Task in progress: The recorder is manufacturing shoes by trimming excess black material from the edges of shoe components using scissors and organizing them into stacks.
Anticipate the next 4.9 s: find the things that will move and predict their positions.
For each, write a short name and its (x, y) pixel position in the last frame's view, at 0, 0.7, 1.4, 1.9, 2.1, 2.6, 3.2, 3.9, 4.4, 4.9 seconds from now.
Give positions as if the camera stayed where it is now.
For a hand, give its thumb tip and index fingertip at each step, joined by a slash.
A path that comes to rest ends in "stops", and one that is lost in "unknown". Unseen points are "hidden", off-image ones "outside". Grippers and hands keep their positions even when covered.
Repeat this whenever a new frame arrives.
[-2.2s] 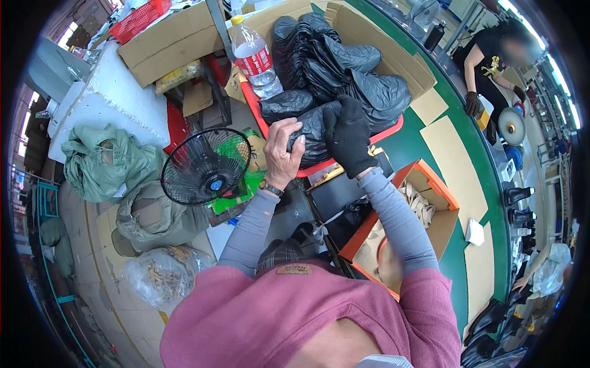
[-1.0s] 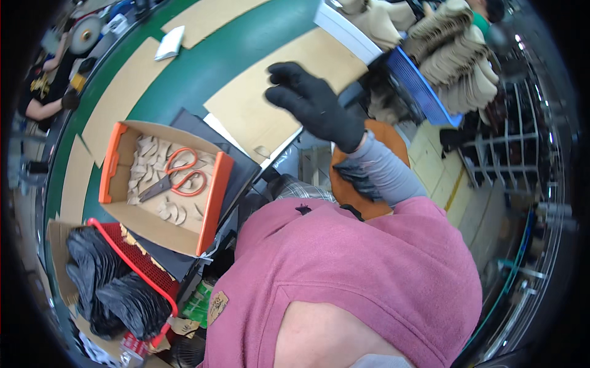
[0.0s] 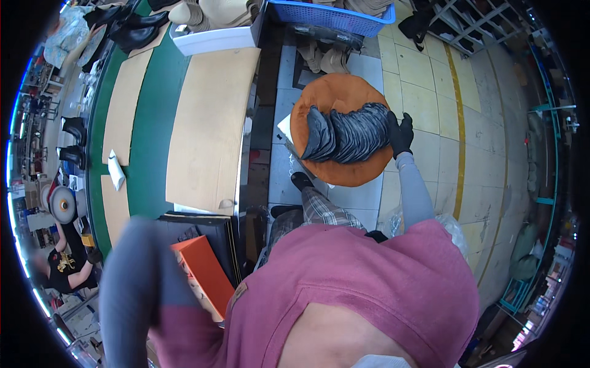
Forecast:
stack of black-wrapped shoe pieces: (347, 134) (348, 134) (184, 137) (191, 144) stops
round orange-cushioned stool: (342, 130) (342, 130) (342, 130) (342, 130) (342, 130) (342, 130) (308, 166) (269, 173) (280, 183) (276, 168)
small beige scrap: (226, 204) (226, 204) (226, 204) (226, 204) (226, 204) (226, 204) (226, 204) (226, 204) (206, 211) (181, 219)
left hand: (195, 81)/(194, 52) (330, 130)/(314, 127) (180, 155)/(171, 177) (235, 180)/(203, 189) (288, 200)/(280, 192) (340, 185)/(329, 176) (310, 170)/(306, 169) (273, 176)/(271, 176) (284, 173)/(277, 171) (284, 175)/(278, 174)
right hand: (389, 114)/(406, 114) (378, 129)/(375, 126) (199, 97)/(205, 95) (241, 103)/(240, 92) (233, 95)/(232, 86) (237, 94)/(237, 87) (235, 94)/(238, 86) (235, 99)/(234, 86) (234, 204)/(216, 210) (177, 218)/(169, 220)

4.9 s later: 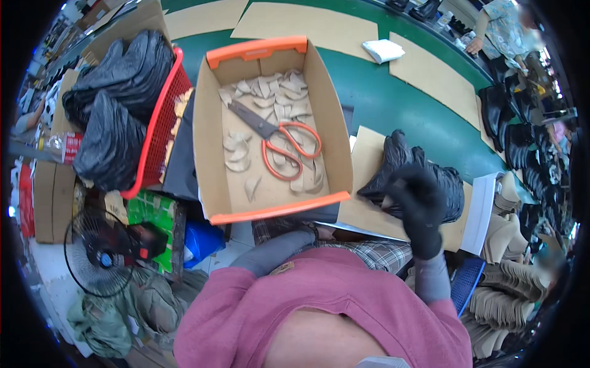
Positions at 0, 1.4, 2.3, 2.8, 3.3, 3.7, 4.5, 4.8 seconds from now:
stack of black-wrapped shoe pieces: (406, 170) (447, 213) stops
round orange-cushioned stool: (343, 236) (402, 288) stops
orange cardboard shoebox: (272, 132) (272, 132) (428, 182) (395, 183) (383, 172) (363, 177) (370, 183) (370, 183)
left hand: (333, 241)/(333, 232) (375, 206)/(388, 162) (425, 261)/(439, 251) (399, 263)/(413, 259) (228, 196)/(205, 190) (207, 179)/(188, 175) (425, 220)/(437, 203) (423, 213)/(434, 202)
right hand: (387, 192)/(392, 182) (462, 210)/(478, 202) (448, 202)/(452, 196) (449, 175)/(462, 161) (424, 140)/(421, 140) (413, 146)/(411, 151) (432, 221)/(443, 214) (441, 213)/(447, 213)

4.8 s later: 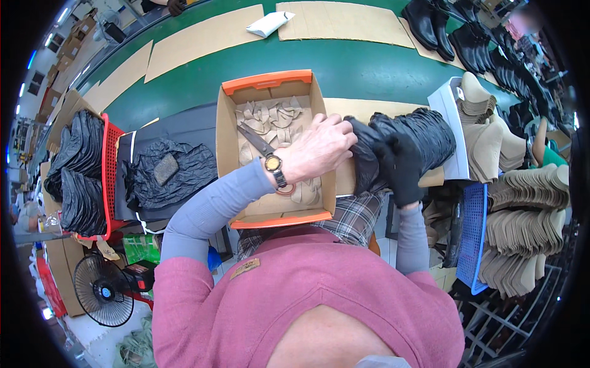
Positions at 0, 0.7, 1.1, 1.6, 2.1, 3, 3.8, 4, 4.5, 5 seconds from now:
black-wrapped beige shoe piece: (363, 156) (356, 175) (366, 102) (291, 118) (264, 162) (262, 146) (273, 137) (312, 127) (284, 162) (275, 138)
black-wrapped beige shoe piece: hidden hidden (364, 160) (364, 160) (345, 147) (367, 136) (345, 156) hidden hidden hidden
left hand: (346, 155)/(353, 138) (346, 159)/(361, 160) (347, 93)/(349, 88) (277, 97)/(294, 83) (264, 145)/(281, 139) (254, 131)/(273, 118) (260, 126)/(273, 110) (276, 146)/(289, 141) (271, 145)/(267, 132) (264, 155)/(258, 113)
right hand: (381, 146)/(389, 143) (406, 145)/(409, 146) (383, 146)/(387, 142) (379, 140)/(385, 126) (350, 162)/(356, 151) (376, 161)/(379, 141) (368, 152)/(381, 136) (345, 156)/(346, 117) (304, 141)/(322, 100) (296, 147)/(285, 129)

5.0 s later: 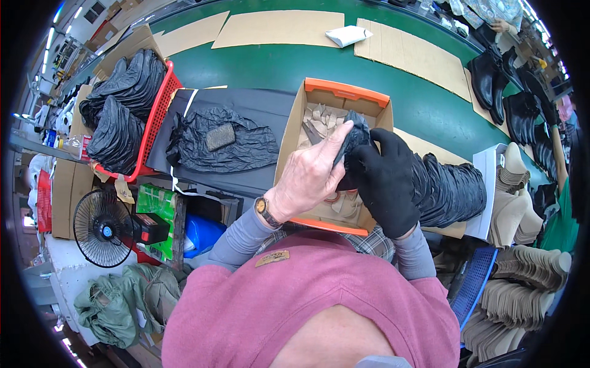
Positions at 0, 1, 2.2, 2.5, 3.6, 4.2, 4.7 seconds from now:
orange-handled scissors: (316, 136) (316, 136) (316, 136) (316, 136) (327, 163) (327, 165) (350, 180)
black-wrapped beige shoe piece: (352, 147) (335, 155) (334, 203) (333, 214) (274, 172) (272, 178) (279, 173)
left hand: (336, 158)/(347, 120) (317, 162)/(329, 125) (322, 168)/(301, 171) (322, 204)/(313, 186) (253, 168)/(256, 148) (251, 175)/(254, 155) (262, 164)/(266, 146)
right hand: (365, 162)/(364, 143) (337, 177)/(337, 160) (359, 175)/(361, 164) (354, 171)/(353, 165) (336, 185)/(337, 171) (339, 187)/(337, 178) (356, 222)/(357, 209)

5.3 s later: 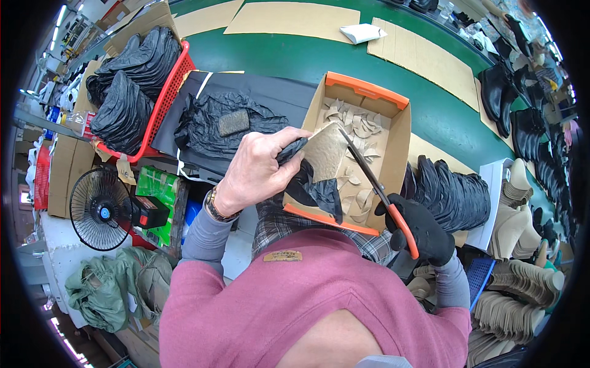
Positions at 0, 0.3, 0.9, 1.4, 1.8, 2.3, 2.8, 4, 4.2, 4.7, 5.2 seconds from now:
orange-handled scissors: (383, 198) (381, 204) (378, 206) (372, 206) (371, 212) (366, 213) (363, 204) (357, 193) (362, 192) (342, 177) (339, 188)
black-wrapped beige shoe piece: (318, 166) (321, 175) (321, 181) (327, 190) (322, 193) (324, 199) (325, 194) (318, 183) (326, 184) (303, 104) (359, 197)
left hand: (299, 154)/(308, 137) (299, 165)/(311, 147) (304, 174)/(318, 152) (307, 182)/(325, 161) (304, 184)/(320, 162) (309, 188)/(323, 169) (315, 180)/(325, 167) (317, 180)/(326, 170) (324, 181)/(333, 173) (280, 97)/(285, 63) (357, 192)/(370, 121)
right hand: (385, 236)/(387, 216) (377, 243)/(383, 212) (370, 239)/(383, 220) (368, 249)/(372, 219) (356, 246)/(374, 223) (353, 255)/(366, 227) (357, 242)/(360, 226) (364, 220)/(360, 223) (362, 227)/(355, 214) (351, 193)/(348, 182) (347, 197)/(335, 162)

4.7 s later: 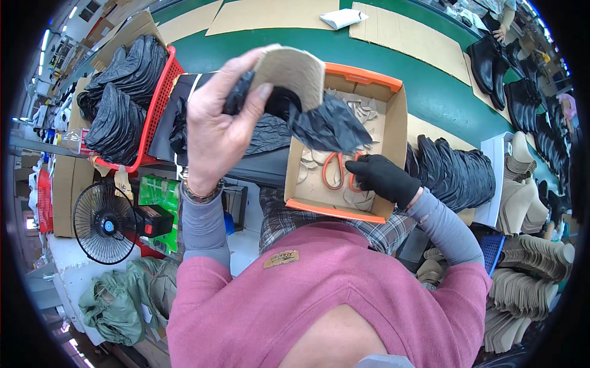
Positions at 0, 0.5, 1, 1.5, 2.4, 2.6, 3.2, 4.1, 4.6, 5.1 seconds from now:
black-wrapped beige shoe piece: (290, 92) (361, 181) (356, 166) (335, 155) (330, 125) (343, 128) (339, 140) (192, 118) (220, 101) (220, 101)
black-wrapped beige shoe piece: hidden hidden hidden hidden hidden hidden hidden hidden (408, 167) (398, 153)
left hand: (266, 87)/(268, 53) (356, 176)/(362, 103) (335, 182)/(345, 130) (317, 148)/(332, 122) (326, 136)/(331, 108) (327, 140)/(338, 130) (330, 137)/(335, 116) (180, 123)/(168, 123) (205, 96)/(182, 88) (383, 164)/(401, 141)
right hand: (352, 180)/(348, 170) (347, 183)/(331, 148) (392, 113)/(395, 80) (393, 171)/(382, 157) (341, 165)/(348, 127) (346, 154)/(358, 121) (341, 157)/(348, 117) (412, 143)/(425, 110) (410, 169)/(414, 167) (421, 174)/(420, 150)

